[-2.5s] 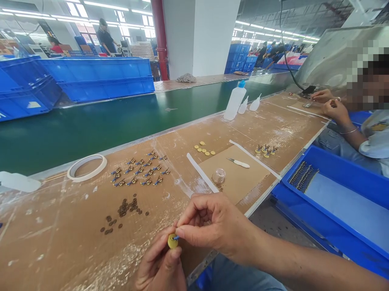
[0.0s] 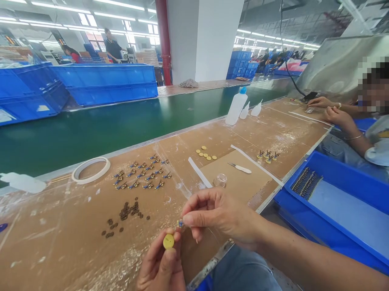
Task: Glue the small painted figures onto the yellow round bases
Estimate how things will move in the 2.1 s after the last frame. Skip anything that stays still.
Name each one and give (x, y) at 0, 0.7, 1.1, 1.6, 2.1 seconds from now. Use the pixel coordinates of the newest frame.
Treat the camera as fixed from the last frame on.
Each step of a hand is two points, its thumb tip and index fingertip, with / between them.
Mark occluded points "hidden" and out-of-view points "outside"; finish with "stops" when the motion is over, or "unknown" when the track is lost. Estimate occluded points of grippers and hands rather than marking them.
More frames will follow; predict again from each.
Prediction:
yellow round base: (168, 242) (170, 245) (172, 245) (174, 248) (175, 250)
small blue painted figure: (181, 223) (182, 238) (180, 243) stops
left hand: (171, 247)/(157, 235) (174, 250)/(162, 238) (174, 251)/(163, 239) (177, 251)/(164, 241) (178, 255)/(164, 241)
right hand: (181, 226)/(183, 222) (181, 252)/(184, 236) (179, 258)/(182, 240) (182, 254)/(181, 244) (182, 254)/(179, 244)

